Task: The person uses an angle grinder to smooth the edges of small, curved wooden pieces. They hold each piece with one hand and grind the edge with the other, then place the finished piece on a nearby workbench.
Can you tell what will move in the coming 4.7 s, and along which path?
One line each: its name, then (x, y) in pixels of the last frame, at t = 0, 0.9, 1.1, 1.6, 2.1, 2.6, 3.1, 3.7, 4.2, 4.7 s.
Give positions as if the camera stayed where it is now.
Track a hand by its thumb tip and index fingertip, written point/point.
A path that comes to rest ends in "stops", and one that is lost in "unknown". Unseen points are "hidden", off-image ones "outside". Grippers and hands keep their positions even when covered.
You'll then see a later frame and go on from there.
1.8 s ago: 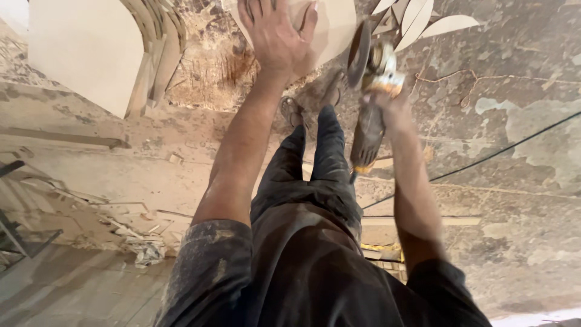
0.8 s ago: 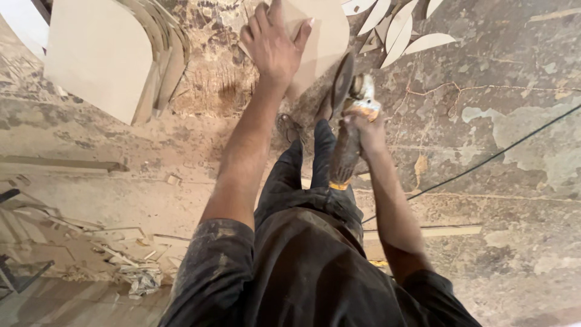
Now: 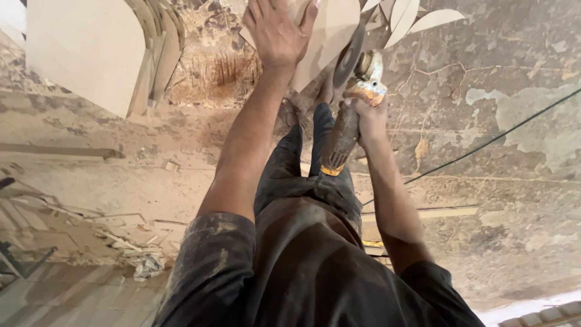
angle grinder: (356, 102) (340, 104) (330, 117) (377, 96) (409, 51) (421, 34) (424, 39) (420, 39) (396, 78) (340, 117)
right hand: (350, 102)/(353, 90) (335, 98)/(351, 83) (326, 114)/(341, 95) (372, 94)/(383, 73) (392, 50)/(402, 7) (403, 37)/outside (408, 47)/(412, 1) (404, 44)/outside (383, 77)/(399, 39) (332, 111)/(355, 89)

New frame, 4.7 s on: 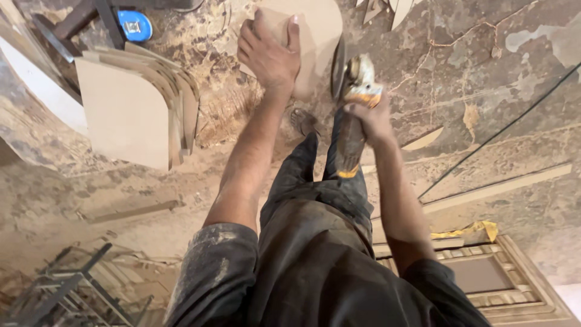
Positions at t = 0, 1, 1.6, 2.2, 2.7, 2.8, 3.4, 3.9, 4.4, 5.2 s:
angle grinder: (358, 111) (338, 124) (340, 110) (350, 103) (345, 136) (357, 130) (398, 42) (406, 18) (404, 16) (388, 73)
left hand: (292, 21)/(255, 9) (289, 19)/(248, 9) (288, 20)/(249, 9) (288, 22)/(249, 9) (288, 25)/(252, 7) (293, 31)/(259, 4) (296, 34)/(264, 9) (301, 32)/(266, 11) (301, 34)/(267, 13) (295, 34)/(263, 11)
right hand: (348, 108)/(365, 80) (331, 118)/(347, 94) (332, 106)/(352, 81) (341, 94)/(363, 70) (339, 128)/(351, 108) (354, 120)/(362, 103) (386, 49)/(388, 6) (388, 25)/outside (388, 27)/outside (375, 71)/(381, 34)

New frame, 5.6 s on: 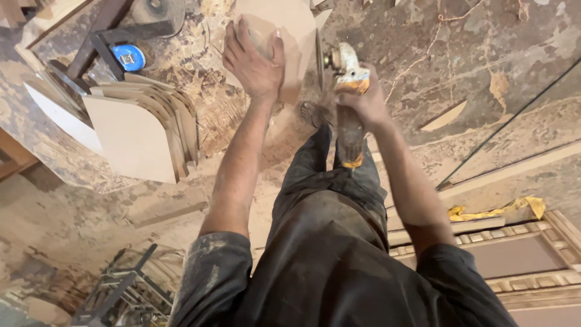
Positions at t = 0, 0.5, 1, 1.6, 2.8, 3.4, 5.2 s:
angle grinder: (351, 100) (352, 115) (492, 63) outside (457, 58) (499, 25) (398, 29)
leaf-shaped wooden panel: (272, 47) (266, 42) (254, 39) (210, 26) outside hidden hidden
leaf-shaped wooden panel: (130, 139) (130, 139) (130, 139) (130, 139) (136, 133) (209, 78) (282, 46)
left hand: (275, 35)/(240, 19) (281, 37)/(244, 12) (279, 41)/outside (193, 10)/outside (150, 106)/(91, 101) (242, 44)/(200, 17) (287, 17)/(289, 37)
right hand: (339, 96)/(352, 65) (347, 111)/(360, 86) (502, 42)/(498, 29) outside (478, 23)/(474, 12) outside (379, 38)/outside

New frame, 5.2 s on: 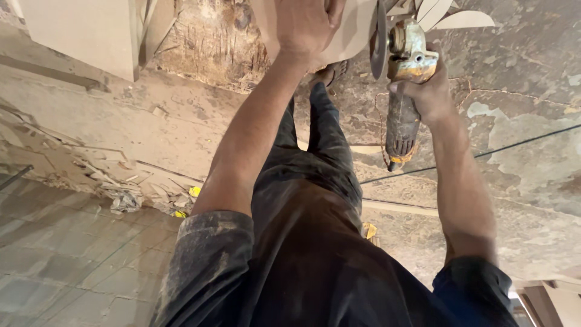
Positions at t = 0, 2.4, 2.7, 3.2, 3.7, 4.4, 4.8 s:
angle grinder: (408, 91) (358, 136) (397, 116) (425, 64) (397, 96) (400, 80) (363, 109)
leaf-shaped wooden panel: (313, 18) (317, 16) (317, 11) (324, 11) stops
left hand: outside/(324, 12) outside outside outside outside outside outside
right hand: (392, 86)/(412, 45) (352, 130)/(358, 116) (390, 112)/(397, 95) (410, 59)/(431, 17) (388, 95)/(403, 70) (395, 75)/(409, 52) (359, 104)/(366, 88)

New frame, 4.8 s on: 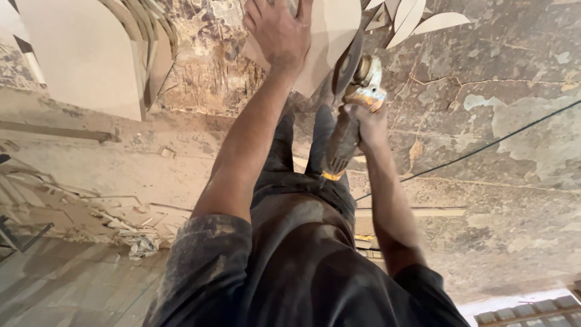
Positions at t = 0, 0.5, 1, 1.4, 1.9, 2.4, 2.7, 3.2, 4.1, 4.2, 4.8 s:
angle grinder: (354, 114) (355, 105) (335, 128) (379, 115) (424, 40) (425, 41) (414, 63) (380, 102) (329, 120) (333, 112) (330, 134)
leaf-shaped wooden panel: (303, 35) (302, 35) (301, 33) (300, 34) (300, 33) (300, 31) (299, 37) (299, 42) (291, 32) (290, 32) (293, 27)
left hand: outside outside outside (305, 1)/outside (309, 8)/outside (309, 8)/outside (309, 9)/outside (306, 8)/outside outside outside outside
right hand: (349, 110)/(353, 94) (351, 98)/(361, 81) (332, 126)/(336, 112) (377, 110)/(381, 96) (404, 46)/outside (406, 48)/outside (398, 63)/(405, 20) (367, 101)/(387, 65) (326, 113)/(345, 97) (327, 105)/(349, 86) (324, 125)/(344, 105)

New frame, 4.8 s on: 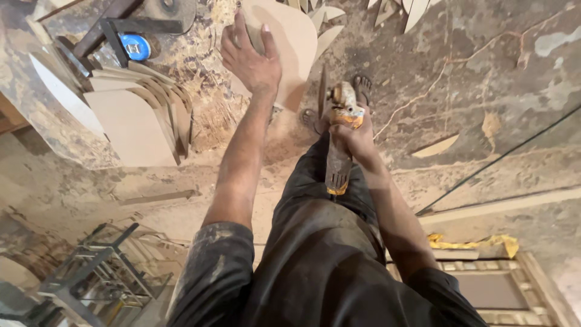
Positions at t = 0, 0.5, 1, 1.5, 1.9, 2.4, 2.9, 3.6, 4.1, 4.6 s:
angle grinder: (343, 133) (459, 88) (471, 51) (419, 52) (417, 45) (430, 49) (465, 63) (497, 93) (513, 106) (540, 108)
leaf-shaped wooden panel: (272, 53) (268, 48) (233, 34) (208, 36) outside outside hidden hidden hidden hidden
leaf-shaped wooden panel: (131, 128) (131, 128) (131, 128) (131, 128) (131, 128) (130, 120) (186, 98) (199, 84) (219, 85) (291, 79)
leaf-shaped wooden panel: hidden hidden hidden hidden hidden hidden (148, 100) (174, 70) stops
left hand: (268, 24)/(237, 6) (309, 54)/(284, 11) (221, 24)/outside (210, 12)/outside outside (105, 57)/(56, 42) (208, 72)/(161, 53) (220, 41)/(185, 13) outside/(212, 11) (282, 49)/(255, 31)
right hand: (333, 126)/(348, 101) (460, 73)/(460, 64) (483, 27)/(480, 12) (435, 23)/(433, 12) (429, 9)/outside (447, 17)/(449, 2) (488, 42)/(489, 25) (523, 77)/(532, 53) (547, 83)/(556, 60) (567, 95)/(571, 74)

